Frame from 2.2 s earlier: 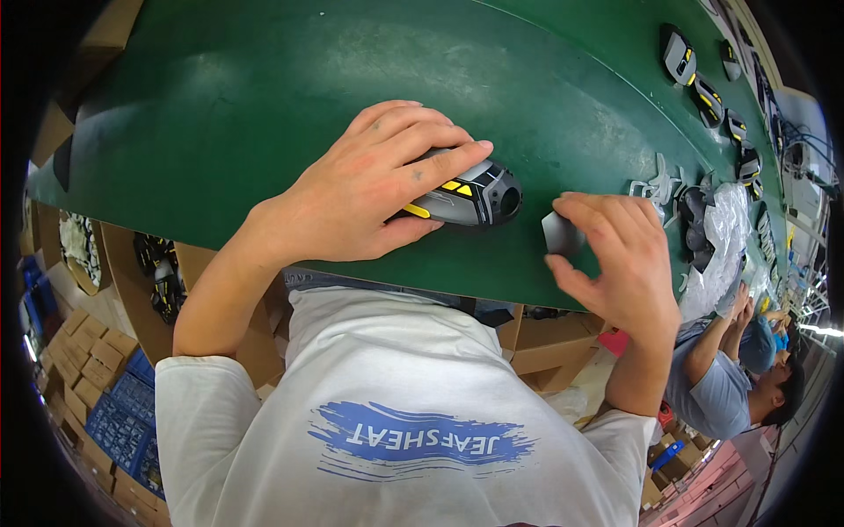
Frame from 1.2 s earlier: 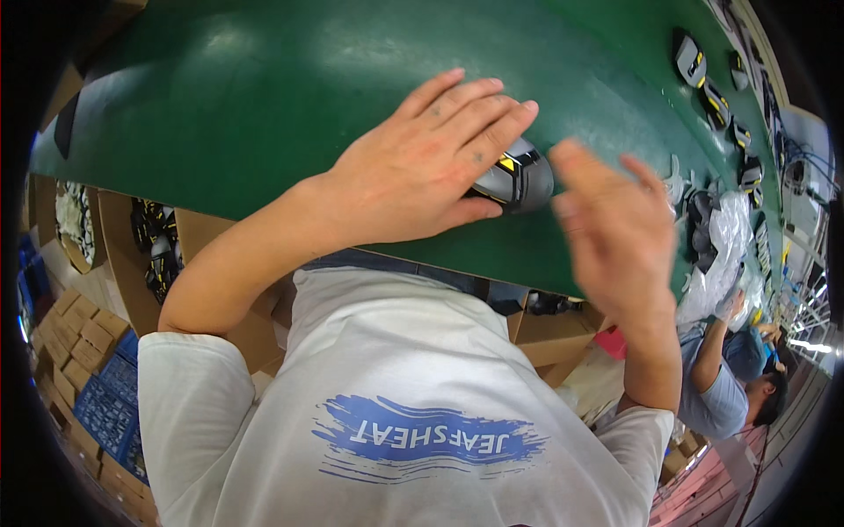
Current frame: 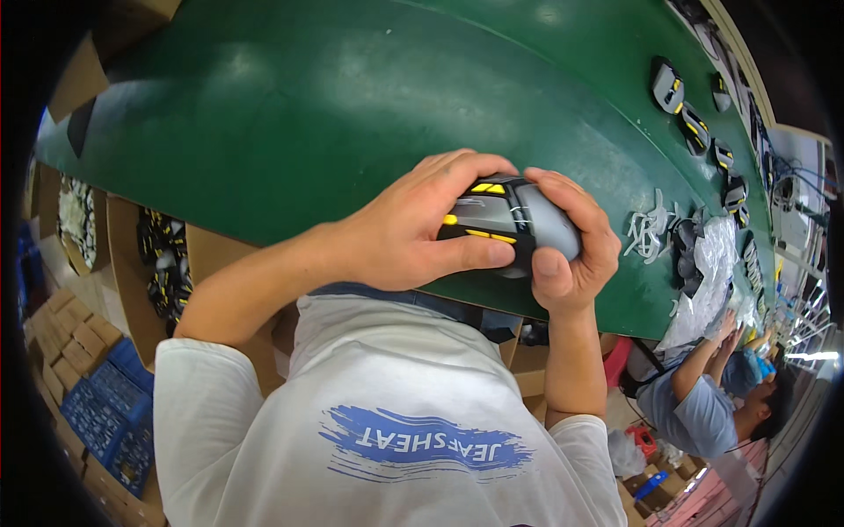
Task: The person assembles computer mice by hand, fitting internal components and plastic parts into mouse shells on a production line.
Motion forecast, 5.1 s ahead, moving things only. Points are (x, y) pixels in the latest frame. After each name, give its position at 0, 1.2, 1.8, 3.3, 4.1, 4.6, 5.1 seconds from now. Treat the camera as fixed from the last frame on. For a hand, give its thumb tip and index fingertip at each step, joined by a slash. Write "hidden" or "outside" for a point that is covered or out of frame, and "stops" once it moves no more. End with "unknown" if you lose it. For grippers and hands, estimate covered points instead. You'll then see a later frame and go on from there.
grey and yellow mouse shell: (667, 87) (667, 87) (626, 66) (469, 226) (462, 219) (465, 210) (484, 203)
translucent V-shaped plastic strip: hidden (620, 232) (603, 258) hidden hidden hidden hidden
left hand: (494, 261)/(509, 166) (335, 9)/outside (626, 80)/(651, 43) (433, 249)/(489, 178) (425, 242)/(484, 177) (425, 235)/(473, 164) (515, 309)/(551, 247)
right hand: (518, 247)/(539, 178) (613, 243)/(624, 252) (592, 273)/(608, 262) (536, 253)/(510, 219) (532, 253)/(501, 225) (674, 268)/(686, 261) (642, 310)/(640, 268)

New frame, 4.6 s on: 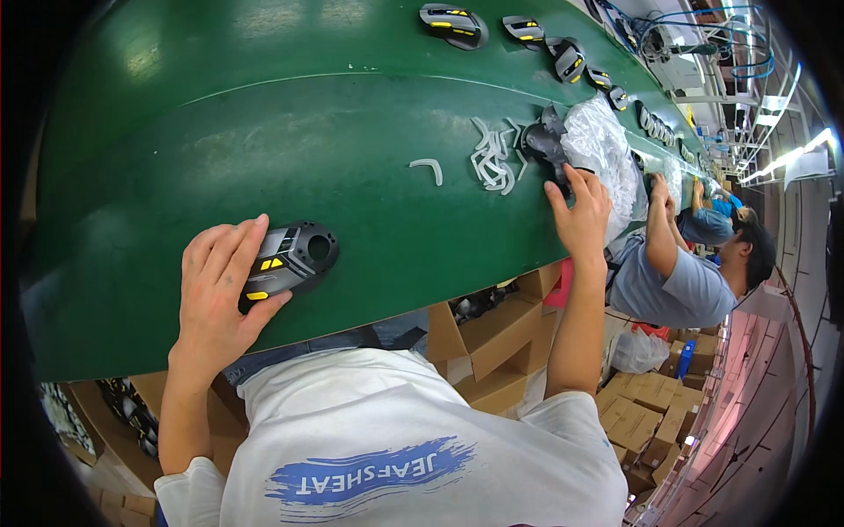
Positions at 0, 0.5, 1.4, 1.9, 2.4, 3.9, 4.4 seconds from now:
grey and yellow mouse shell: (283, 261) (283, 251) (283, 251) (296, 259) (301, 252) (112, 434) hidden
grey rounded mouse cover: hidden (482, 259) (361, 319) (353, 235) (338, 234) hidden hidden
left hand: (273, 296)/(264, 220) (357, 330)/(340, 262) (350, 334)/(353, 323) (294, 290)/(281, 220) (298, 285)/(285, 214) (126, 450)/(121, 446) (83, 401)/(68, 408)
right hand: (556, 182)/(566, 169) (501, 259)/(480, 217) (370, 350)/(335, 292) (343, 258)/(321, 207) (345, 264)/(323, 226) (554, 181)/(551, 168) (588, 218)/(592, 212)

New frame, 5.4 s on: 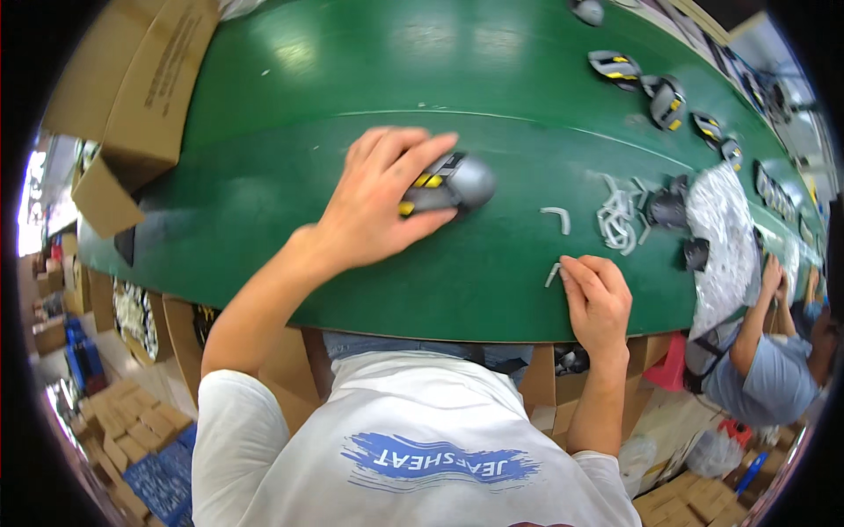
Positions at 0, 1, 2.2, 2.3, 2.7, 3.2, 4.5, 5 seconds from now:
grey and yellow mouse shell: (587, 9) (587, 9) outside outside (520, 4) (532, 14) hidden hidden
grey and yellow mouse shell: (615, 67) (615, 67) outside outside (580, 12) (581, 27) (283, 412) (273, 421)
grey and yellow mouse shell: (667, 105) (667, 105) (667, 105) (667, 105) (671, 126) (620, 85) (213, 365) (236, 404)
grey and yellow mouse shell: (651, 86) (651, 86) (651, 86) (651, 86) (651, 86) (604, 56) (198, 341) (228, 374)
left hand: (435, 211)/(452, 140) (221, 218)/(183, 195) (596, 12)/outside (597, 15)/outside (583, 30)/(556, 1) (593, 53)/(570, 12) (284, 412)/(266, 421) (286, 429)/(289, 430)
right hand: (565, 272)/(568, 260) (553, 272)/(552, 261) (644, 145)/(661, 133) (645, 118)/(672, 107) (675, 118)/(686, 109) (608, 78)/(620, 62) (239, 372)/(211, 335) (256, 423)/(235, 396)

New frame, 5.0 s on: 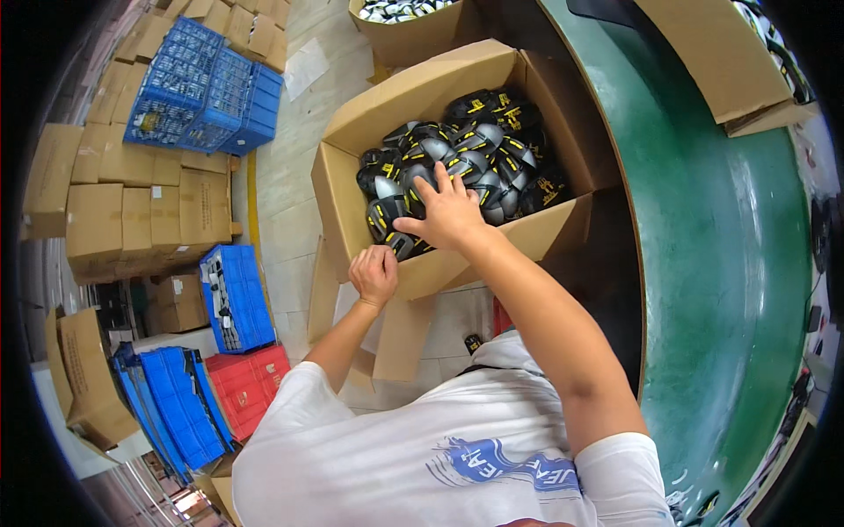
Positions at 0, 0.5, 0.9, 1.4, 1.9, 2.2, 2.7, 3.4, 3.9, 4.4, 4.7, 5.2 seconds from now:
grey and yellow mouse shell: hidden hidden hidden outside outside outside (709, 510) (709, 444) (706, 437) (704, 439) (704, 437) (705, 429)
translucent V-shaped plastic strip: hidden hidden hidden hidden hidden hidden hidden hidden (645, 499) (641, 499) (647, 484) (678, 426)
left hand: (389, 249)/(387, 251) (384, 222)/(388, 215) (716, 358)/(719, 363) (691, 490)/(693, 487) (695, 484)/(694, 483) (687, 494)/(687, 493) (702, 479)/(708, 468) (687, 409)/(717, 406) (669, 398)/(702, 406) (670, 395)/(702, 407) (671, 397)/(701, 410) (667, 420)/(703, 413)
right hand: (403, 227)/(422, 178) (527, 374)/(533, 330) (659, 469)/(674, 468) outside outside outside (682, 488)/(702, 503) (643, 509)/(644, 509) (653, 508)/(652, 507) (635, 498)/(637, 503) (643, 487)/(643, 490) (685, 436)/(694, 433)

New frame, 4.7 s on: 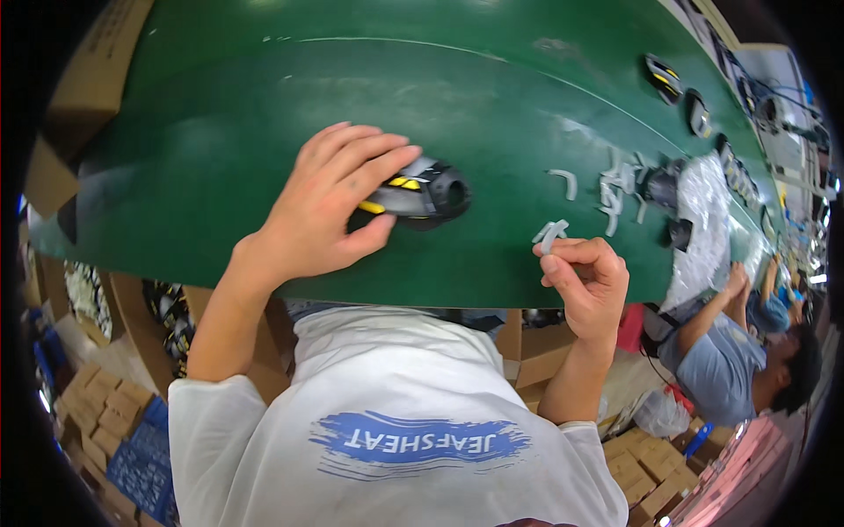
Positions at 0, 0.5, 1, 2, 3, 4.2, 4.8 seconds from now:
grey and yellow mouse shell: (410, 188) (384, 192) (394, 193) (400, 185) (411, 192) (410, 196) (435, 187)
translucent V-shaped plastic strip: (554, 236) (438, 187) (457, 214) (463, 212) hidden hidden hidden
left hand: (367, 210)/(408, 148) (403, 221)/(415, 144) (431, 235)/(429, 157) (434, 227)/(430, 161) (392, 226)/(420, 155) (413, 220)/(438, 150) (383, 229)/(424, 167)
right hand: (543, 257)/(550, 257) (453, 183)/(442, 172) (464, 218)/(439, 190) (455, 229)/(448, 194) (461, 240)/(425, 205) (491, 234)/(435, 211) (501, 234)/(475, 200)

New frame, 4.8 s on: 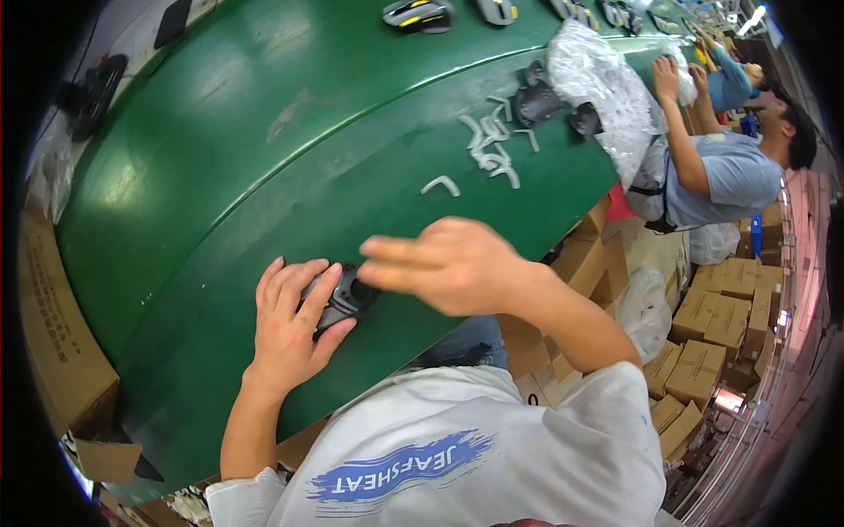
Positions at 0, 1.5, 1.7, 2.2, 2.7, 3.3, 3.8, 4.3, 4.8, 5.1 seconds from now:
grey and yellow mouse shell: (338, 296) (324, 291) (327, 289) (329, 287) (331, 289) (324, 294) (333, 283) (324, 289) (331, 280) (336, 279)
grey rounded mouse cover: hidden (570, 131) (570, 129) (561, 186) (527, 215) (528, 223) (362, 264) (356, 271) (353, 264) (358, 262)
left hand: (345, 325)/(331, 269) (333, 304)/(314, 258) (336, 304)/(317, 257) (337, 304)/(321, 256) (340, 303)/(322, 254) (330, 313)/(307, 259) (339, 304)/(320, 252) (336, 300)/(304, 248) (344, 294)/(300, 243) (348, 295)/(306, 243)
right hand: (422, 268)/(380, 267) (580, 134)/(577, 126) (587, 132)/(583, 116) (576, 172)/(573, 158) (519, 210)/(524, 163) (535, 239)/(513, 197) (375, 287)/(344, 249) (379, 278)/(336, 248) (295, 152)/(271, 73) (354, 252)/(312, 227)

